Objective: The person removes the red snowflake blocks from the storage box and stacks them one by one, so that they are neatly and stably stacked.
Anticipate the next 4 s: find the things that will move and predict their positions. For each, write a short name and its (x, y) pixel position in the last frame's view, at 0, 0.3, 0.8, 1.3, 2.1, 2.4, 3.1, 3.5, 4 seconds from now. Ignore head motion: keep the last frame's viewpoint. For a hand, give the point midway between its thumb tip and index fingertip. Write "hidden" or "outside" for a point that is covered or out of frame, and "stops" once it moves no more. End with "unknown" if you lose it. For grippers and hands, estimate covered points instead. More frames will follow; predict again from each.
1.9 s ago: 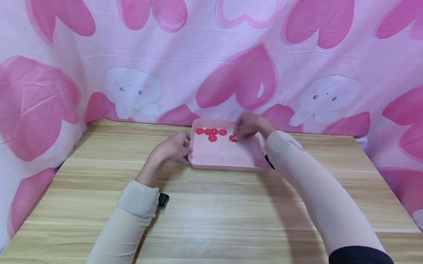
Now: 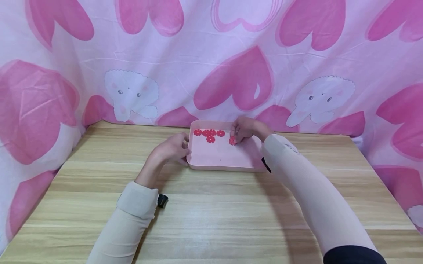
red snowflake block: (233, 140) (237, 137) (248, 133) (264, 131) (287, 143) (287, 147) stops
right hand: (235, 140) (238, 137) (250, 134) (266, 130) (290, 144) (291, 146) (289, 146) (286, 139) (273, 131)

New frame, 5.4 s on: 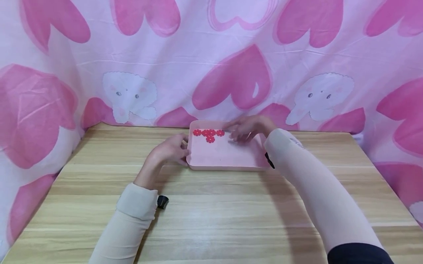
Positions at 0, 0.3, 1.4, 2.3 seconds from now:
red snowflake block: (220, 133) (225, 141) (234, 147) (244, 141)
right hand: (228, 134) (227, 139) (235, 148) (244, 140)

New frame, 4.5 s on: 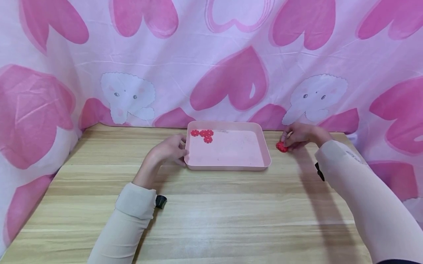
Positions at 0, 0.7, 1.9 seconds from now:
right hand: (284, 145) (272, 130) (233, 125)

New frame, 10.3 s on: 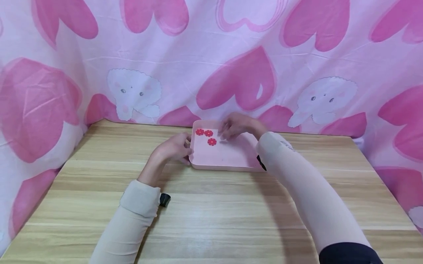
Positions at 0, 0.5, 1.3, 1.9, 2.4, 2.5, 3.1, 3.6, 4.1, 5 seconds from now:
red snowflake block: (211, 142) (211, 142) (217, 140) (224, 136) (237, 135) (240, 135) (255, 133) (271, 135) (285, 138) (288, 148)
right hand: (222, 136) (214, 140) (218, 141) (226, 136) (239, 134) (242, 133) (256, 133) (273, 134) (289, 138) (292, 148)

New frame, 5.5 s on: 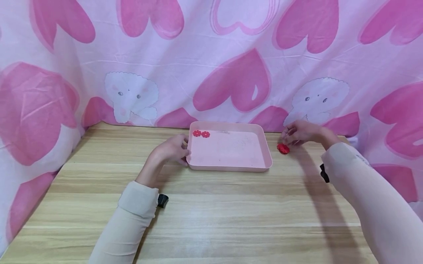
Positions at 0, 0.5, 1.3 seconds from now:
right hand: (284, 141) (269, 130) (242, 121)

